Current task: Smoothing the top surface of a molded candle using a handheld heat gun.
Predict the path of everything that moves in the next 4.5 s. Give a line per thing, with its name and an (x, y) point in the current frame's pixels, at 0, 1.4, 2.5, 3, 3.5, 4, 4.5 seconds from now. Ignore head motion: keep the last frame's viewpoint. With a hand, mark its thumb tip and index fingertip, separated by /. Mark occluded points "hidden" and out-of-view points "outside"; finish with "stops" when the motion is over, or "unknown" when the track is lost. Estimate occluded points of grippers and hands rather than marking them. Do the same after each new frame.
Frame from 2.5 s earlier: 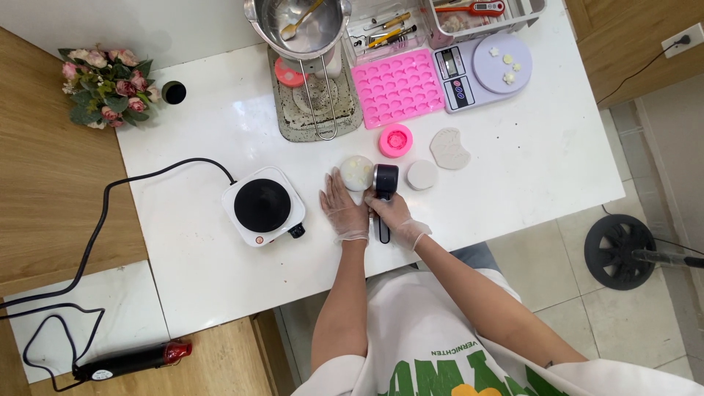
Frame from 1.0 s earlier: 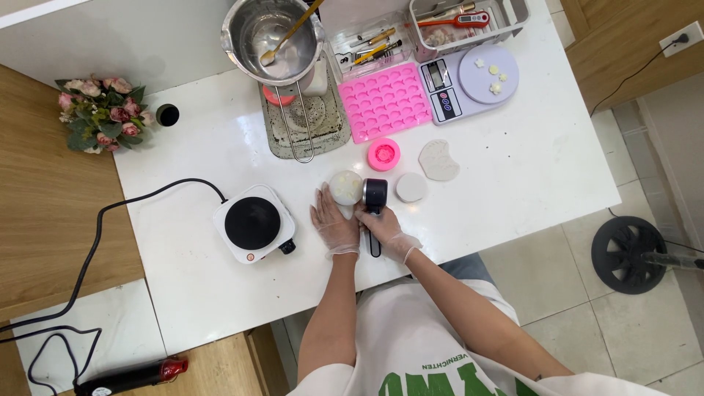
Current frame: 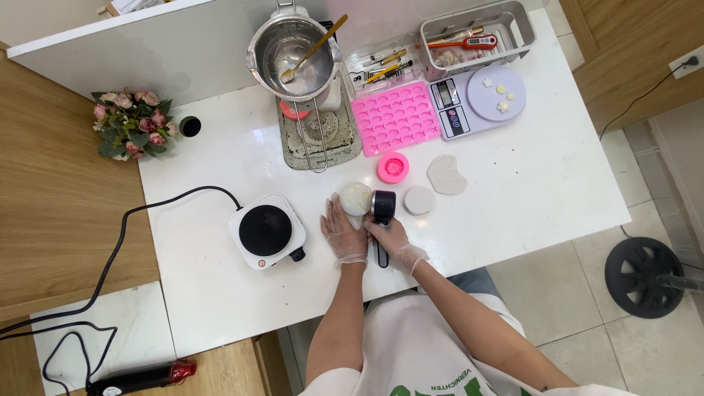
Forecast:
dark navy handheld blower with round head: (383, 219) (384, 219) (373, 217) (382, 174) (345, 208) (397, 198) (341, 193)
right hand: (361, 223)/(370, 226) (361, 223)/(369, 225) (357, 228)/(374, 222) (375, 188)/(390, 177) (347, 225)/(357, 205) (389, 215)/(403, 202) (336, 213)/(350, 197)

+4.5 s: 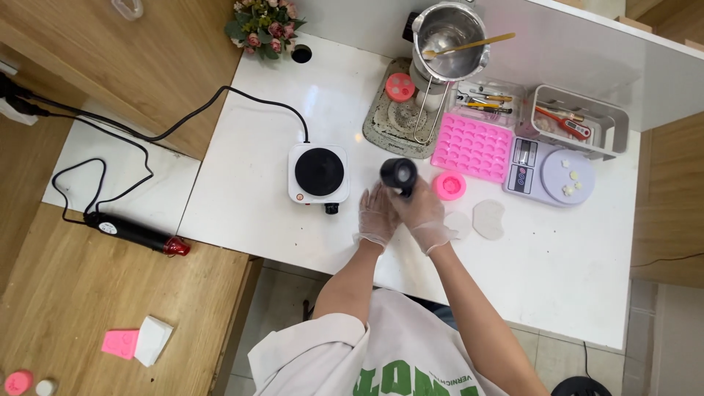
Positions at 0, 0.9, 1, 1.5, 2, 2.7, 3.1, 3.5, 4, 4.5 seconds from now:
dark navy handheld blower with round head: (403, 181) (408, 216) (411, 227) (410, 231) (416, 228) (418, 223) (415, 228) (412, 233) (414, 232) (404, 231)
right hand: (389, 195)/(406, 189) (391, 222)/(404, 211) (395, 235)/(408, 225) (397, 241)/(405, 225) (406, 235)/(412, 224) (403, 231)/(413, 218) (401, 237)/(411, 222) (398, 240)/(407, 228) (399, 235)/(407, 227) (395, 241)/(402, 235)

